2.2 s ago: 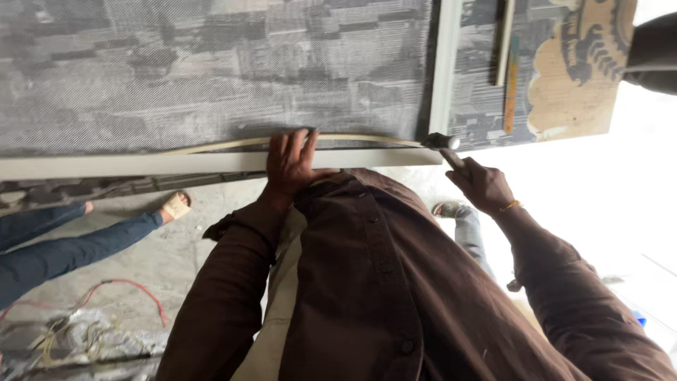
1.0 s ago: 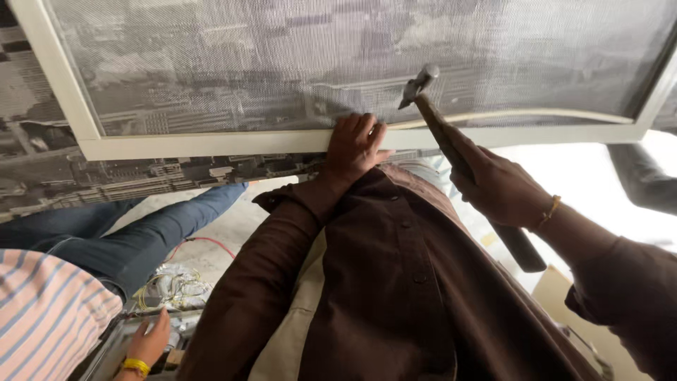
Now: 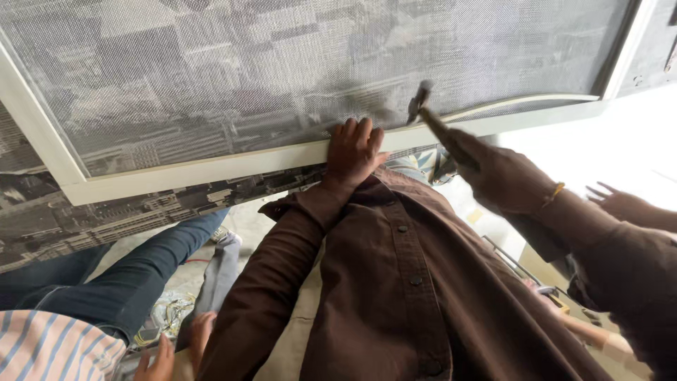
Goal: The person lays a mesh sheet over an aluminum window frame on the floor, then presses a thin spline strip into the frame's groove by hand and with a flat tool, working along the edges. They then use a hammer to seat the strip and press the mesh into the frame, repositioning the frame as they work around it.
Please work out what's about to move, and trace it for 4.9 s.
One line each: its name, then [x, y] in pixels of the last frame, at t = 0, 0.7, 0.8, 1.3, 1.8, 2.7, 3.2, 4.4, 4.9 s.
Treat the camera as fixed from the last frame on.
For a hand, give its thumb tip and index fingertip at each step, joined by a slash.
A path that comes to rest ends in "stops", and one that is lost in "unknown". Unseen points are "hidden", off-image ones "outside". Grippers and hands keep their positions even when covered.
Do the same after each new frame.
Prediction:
hammer with wooden handle: [474, 164] [499, 166] [505, 168] [529, 132] [553, 156] [565, 164] [598, 150] [660, 130] [657, 129]
long cream spline strip: [387, 130] [383, 133] [384, 132] [382, 133] [393, 136] [411, 132] stops
left hand: [386, 154]/[377, 134] [418, 139]/[420, 127] [422, 139]/[424, 127] [424, 144]/[422, 134] [441, 142]/[446, 126] [466, 146]/[469, 126] [498, 136]/[508, 114] [512, 137]/[520, 115] [541, 129]/[548, 111]
right hand: [459, 165]/[454, 125] [486, 169]/[481, 125] [489, 169]/[485, 125] [513, 154]/[513, 113] [541, 162]/[542, 119] [553, 154]/[549, 119] [585, 156]/[587, 116] [649, 138]/[650, 98] [641, 137]/[647, 97]

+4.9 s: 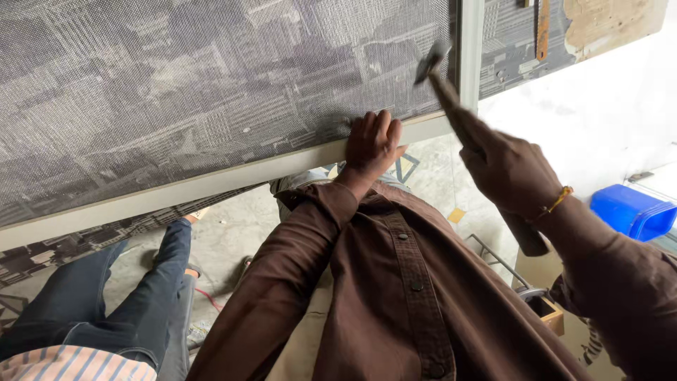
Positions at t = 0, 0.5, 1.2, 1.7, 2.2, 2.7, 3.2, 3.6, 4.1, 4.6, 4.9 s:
hammer with wooden handle: [476, 146] [488, 167] [512, 159] [523, 128] [540, 141] [541, 161] [578, 54] outside outside stops
short cream spline strip: [528, 3] [528, 3] [528, 3] [528, 3] [528, 3] [528, 3] [528, 3] [528, 3] outside outside outside
left hand: [403, 145]/[393, 128] [402, 147]/[394, 131] [430, 141]/[425, 128] [430, 143]/[426, 127] [431, 146]/[429, 126] [292, 173]/[260, 151] [360, 153]/[340, 131] [377, 146]/[366, 128] [409, 121]/[387, 99] [435, 77]/[424, 71] [455, 69]/[448, 64]
right hand: [461, 158]/[461, 110] [473, 160]/[469, 114] [496, 157]/[491, 117] [506, 151]/[500, 112] [523, 164]/[541, 119] [517, 174]/[531, 161] [553, 63]/[578, 37] outside [494, 0]/[486, 5] [470, 71]/[466, 43] [463, 8]/outside

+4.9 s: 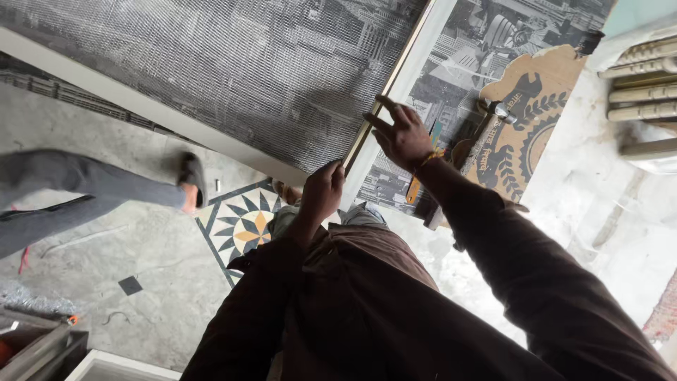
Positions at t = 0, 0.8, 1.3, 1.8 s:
short cream spline strip: [394, 79] [419, 64] [410, 78] [393, 118]
left hand: [344, 166]/[345, 162] [347, 158]/[345, 149] [353, 160]/[347, 153] [326, 172]/[323, 161]
right hand: [370, 133]/[360, 113] [365, 120]/[357, 105] [356, 141]/[349, 133] [357, 143]/[354, 136]

